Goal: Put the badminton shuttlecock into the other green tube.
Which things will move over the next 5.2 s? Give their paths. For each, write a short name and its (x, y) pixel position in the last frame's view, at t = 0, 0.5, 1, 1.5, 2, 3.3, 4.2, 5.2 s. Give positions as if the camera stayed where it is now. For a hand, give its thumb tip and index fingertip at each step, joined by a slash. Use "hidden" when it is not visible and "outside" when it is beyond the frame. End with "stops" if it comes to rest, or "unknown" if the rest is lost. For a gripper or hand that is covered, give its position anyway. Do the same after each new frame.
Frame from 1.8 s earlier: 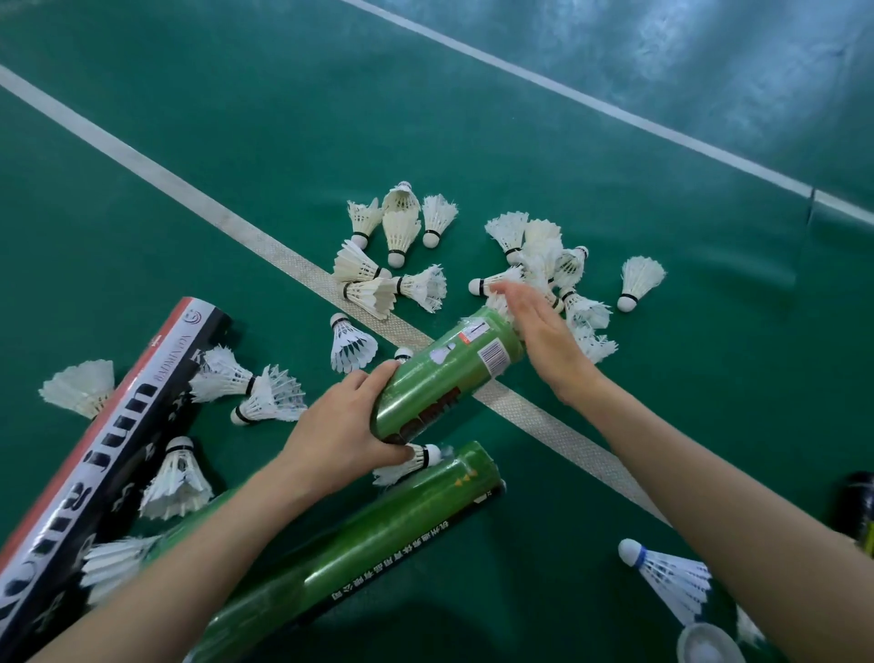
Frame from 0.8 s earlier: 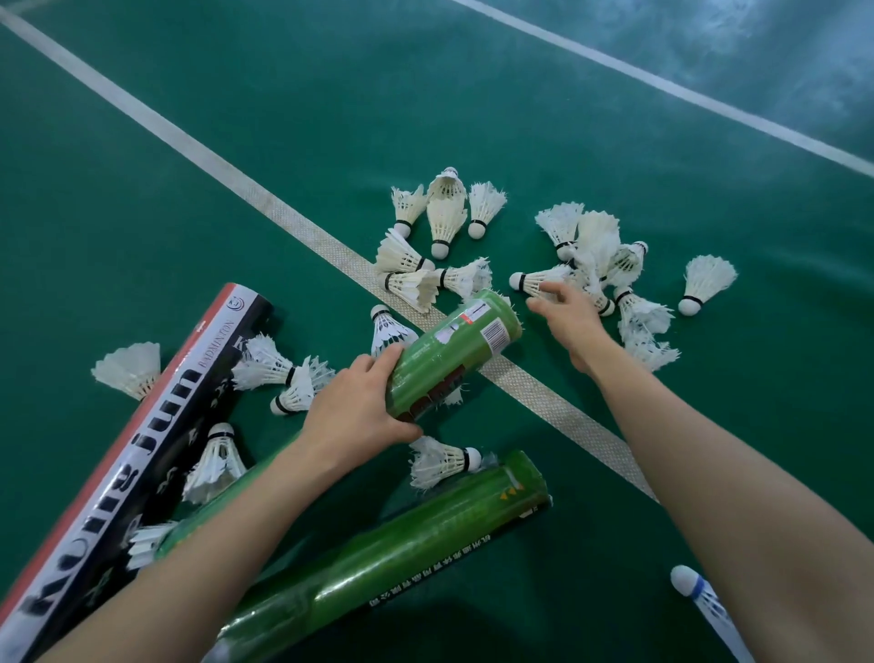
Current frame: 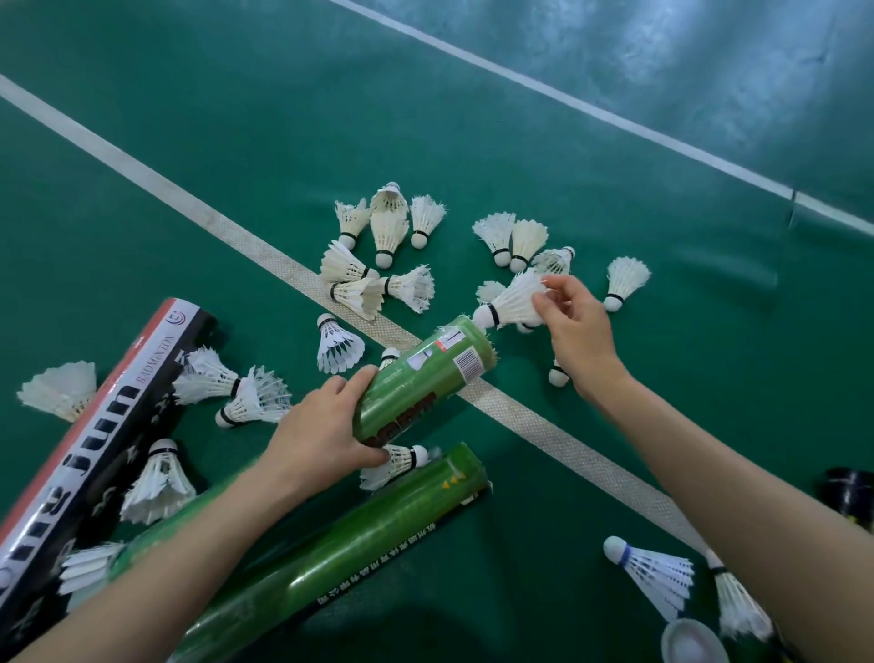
green shuttlecock tube with barcode: (321, 444) (324, 436) (307, 438) (276, 442) (300, 457) (349, 429) (366, 452) (258, 449)
white feather shuttlecock: (512, 302) (487, 315) hidden hidden hidden hidden hidden hidden
white feather shuttlecock: hidden hidden hidden (453, 369) (505, 304) hidden hidden hidden
white feather shuttlecock: (564, 366) (564, 366) (564, 366) (564, 366) (564, 366) (569, 353) (567, 340) hidden
left hand: (394, 449)/(379, 358) (395, 444)/(381, 351) (386, 441)/(371, 348) (354, 434)/(327, 346) (382, 452)/(369, 356) (433, 429)/(427, 339) (446, 460)/(441, 362) (327, 458)/(301, 370)
right hand: (533, 294)/(531, 283) (500, 288)/(476, 290) (488, 302)/(451, 305) (451, 357)/(464, 348) (508, 289)/(521, 279) (575, 317)/(575, 309) (551, 331)/(545, 316) (421, 399)/(418, 370)

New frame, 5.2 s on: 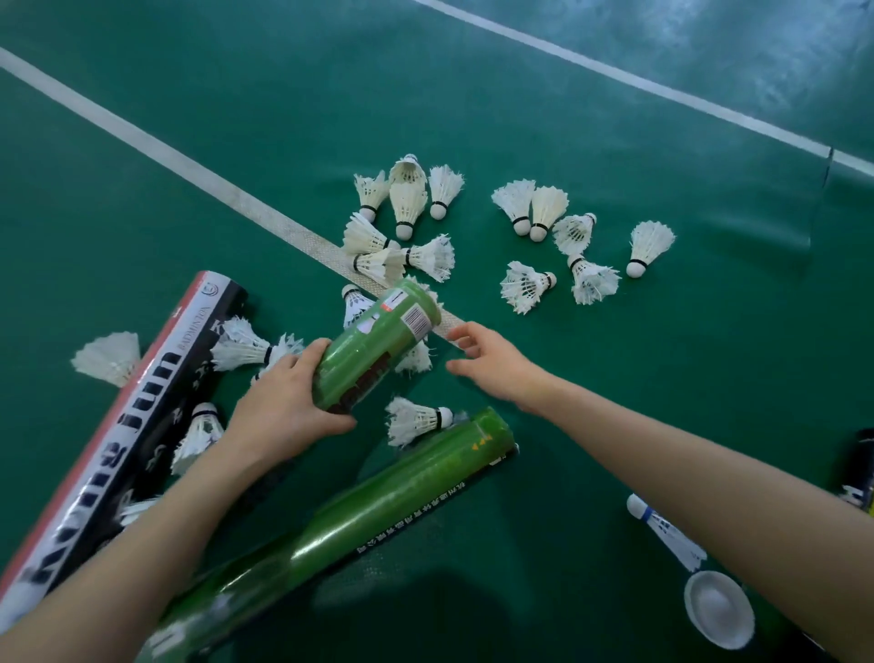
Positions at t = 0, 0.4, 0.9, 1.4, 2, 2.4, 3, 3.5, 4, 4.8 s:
green shuttlecock tube with barcode: (294, 407) (279, 413) (296, 405) (348, 411) (351, 410) (332, 405) (279, 397) (299, 399) (284, 401) (316, 413)
white feather shuttlecock: (415, 421) (407, 421) (472, 355) (532, 272) hidden hidden hidden hidden hidden hidden
white feather shuttlecock: (414, 355) (414, 355) (414, 355) (414, 355) hidden hidden (407, 352) (418, 357) (402, 355) (523, 261)
left hand: (358, 417)/(331, 335) (339, 418)/(311, 337) (361, 415)/(329, 327) (423, 424)/(403, 324) (434, 417)/(419, 317) (409, 405)/(389, 313) (344, 401)/(316, 328) (360, 401)/(332, 321) (344, 403)/(317, 327) (384, 408)/(370, 322)
right hand: (446, 362)/(442, 335) (399, 439)/(379, 391) (461, 341)/(466, 340) (546, 247)/(543, 261) (539, 265)/(500, 268) (534, 264)/(515, 278) (406, 350)/(402, 342) (442, 346)/(452, 352) (408, 353)/(418, 361) (540, 246)/(548, 231)

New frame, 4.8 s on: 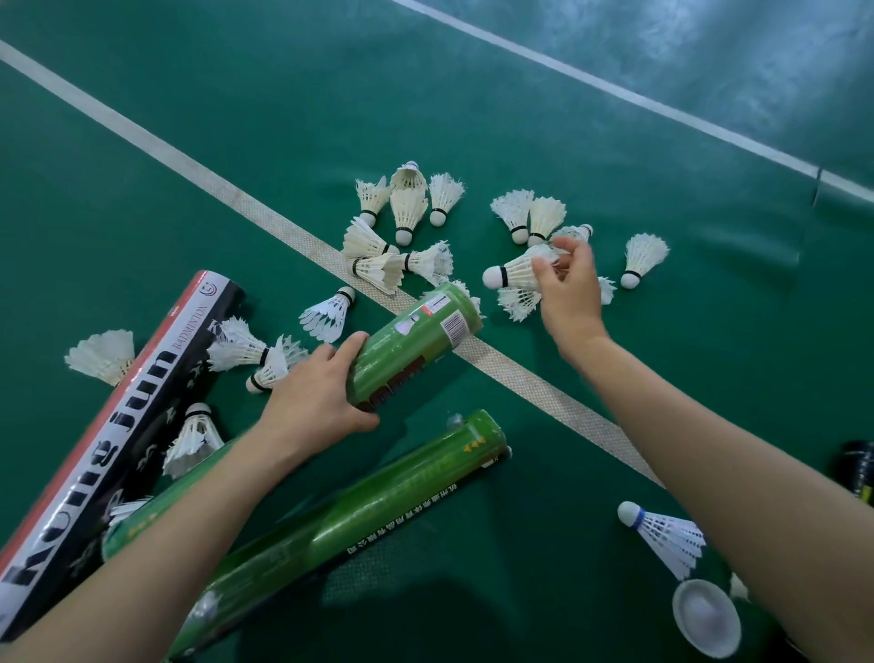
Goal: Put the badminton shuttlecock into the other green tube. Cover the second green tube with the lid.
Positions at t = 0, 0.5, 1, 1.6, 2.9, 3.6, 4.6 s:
green shuttlecock tube with barcode: (311, 417) (353, 399) (364, 382) (423, 328) (368, 420) (427, 364) (485, 351)
white feather shuttlecock: (520, 271) (522, 270) (543, 261) hidden hidden hidden hidden
left hand: (380, 413)/(367, 327) (422, 403)/(411, 310) (433, 389)/(417, 293) (490, 348)/(480, 251) (441, 429)/(414, 336) (304, 420)/(274, 367) (286, 386)/(296, 395)
right hand: (537, 257)/(545, 242) (533, 255)/(508, 252) (577, 230)/(547, 227) (580, 209)/(588, 188) (472, 396)/(445, 334) (410, 391)/(384, 339) (432, 397)/(411, 334)

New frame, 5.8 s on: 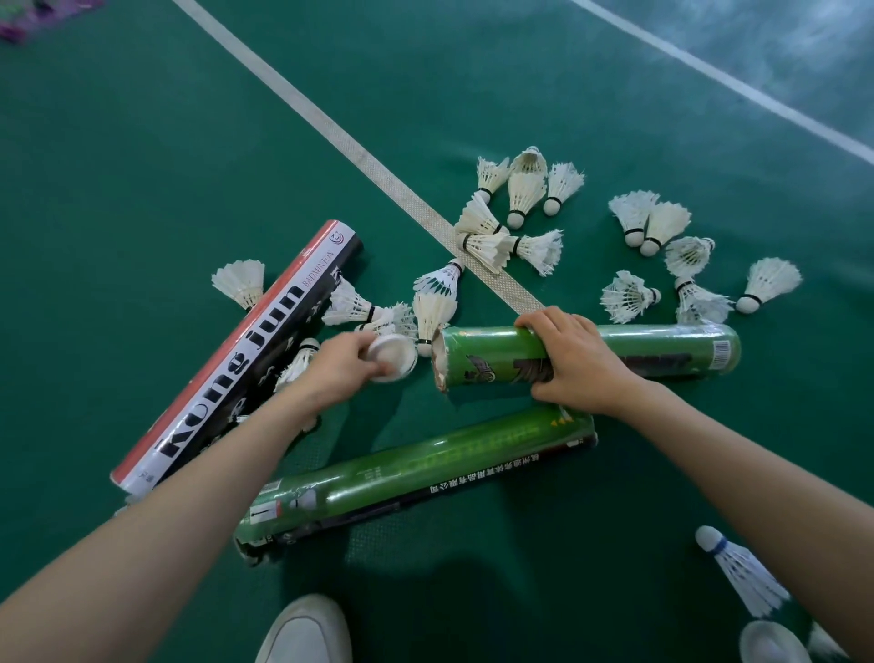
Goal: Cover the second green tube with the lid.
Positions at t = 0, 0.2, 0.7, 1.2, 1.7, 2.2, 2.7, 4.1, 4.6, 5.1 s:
green shuttlecock tube with barcode: (587, 354) (591, 340) (581, 321) (583, 317) (585, 319) (583, 319) (589, 325) (581, 299) (575, 311) (575, 314)
white plastic tube lid: (391, 357) (415, 307) (438, 296) (428, 291) (436, 293) (439, 290) (442, 287) (398, 292) (394, 285) (389, 256)
left hand: (394, 367)/(393, 354) (416, 311)/(423, 291) (428, 271)/(423, 253) (427, 285)/(428, 271) (436, 274)/(436, 266) (446, 255)/(434, 239) (437, 269)/(444, 257) (412, 285)/(411, 270) (418, 283)/(417, 272) (382, 253)/(390, 250)
right hand: (527, 387)/(515, 323) (532, 370)/(524, 305) (524, 351)/(523, 284) (528, 346)/(524, 281) (527, 347)/(524, 281) (522, 342)/(522, 275) (521, 350)/(523, 282) (523, 320)/(535, 248) (519, 334)/(525, 265) (518, 339)/(523, 268)

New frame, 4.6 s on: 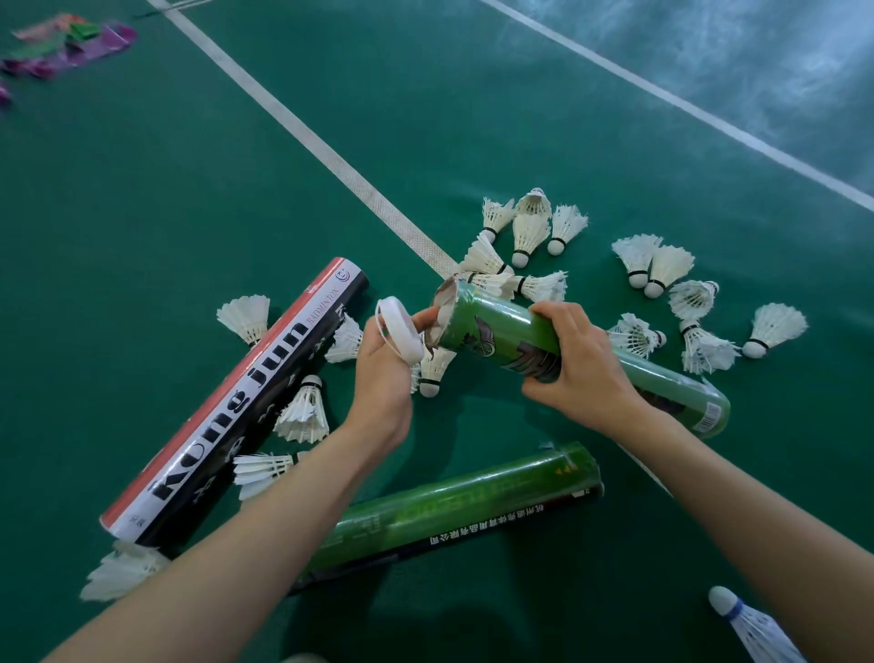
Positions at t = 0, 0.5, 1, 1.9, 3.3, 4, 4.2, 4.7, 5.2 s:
green shuttlecock tube with barcode: (580, 358) (581, 361) (570, 357) (585, 372) (515, 405) (449, 527) (419, 576) (425, 598) (455, 453)
white plastic tube lid: (399, 331) (394, 301) (427, 312) (440, 334) hidden hidden hidden (223, 546) (245, 489)
off-white plastic tube lid: hidden hidden hidden hidden hidden outside outside outside (702, 483)
left hand: (422, 328)/(422, 317) (387, 296)/(395, 294) (408, 306)/(429, 269) (495, 336)/(443, 270) (579, 454)/(608, 376) (542, 586)/(558, 494) (507, 652)/(539, 556) outside/(532, 576) (530, 489)/(520, 401)
right hand: (523, 379)/(529, 310) (522, 384)/(527, 314) (512, 381)/(514, 311) (514, 388)/(511, 314) (663, 446)/(695, 396) outside outside outside (715, 476)/(706, 453)

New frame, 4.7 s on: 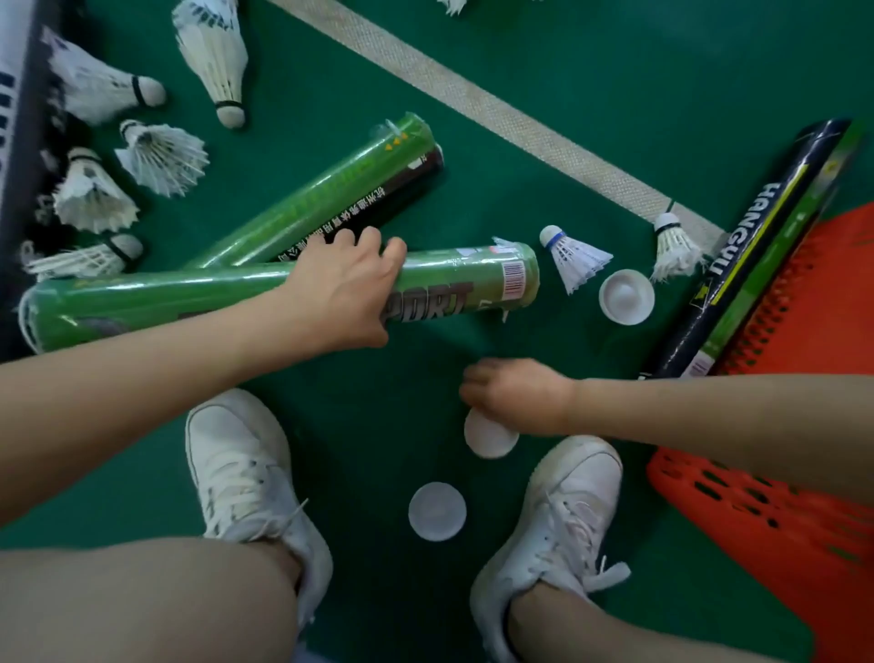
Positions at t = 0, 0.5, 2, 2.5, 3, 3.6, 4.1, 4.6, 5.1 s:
green shuttlecock tube with barcode: (284, 298) (243, 143) (255, 92) (248, 85) (230, 106) (227, 100) (227, 127) (249, 118) (267, 112)
white plastic tube lid: (27, 319) outside hidden outside (9, 193) outside (15, 199) stops
off-white plastic tube lid: (490, 431) (516, 83) outside outside (480, 94) (480, 94) (478, 140) (479, 29) hidden
left hand: (379, 325)/(384, 249) (343, 156)/(299, 55) (346, 118)/outside (339, 103)/outside (321, 120)/(286, 10) (324, 127)/(293, 14) (320, 138)/(297, 30) (340, 131)/(312, 20) (355, 121)/(312, 6)
right hand: (472, 397)/(461, 389) (539, 83)/(527, 58) outside outside outside outside (462, 170)/(451, 117) outside outside

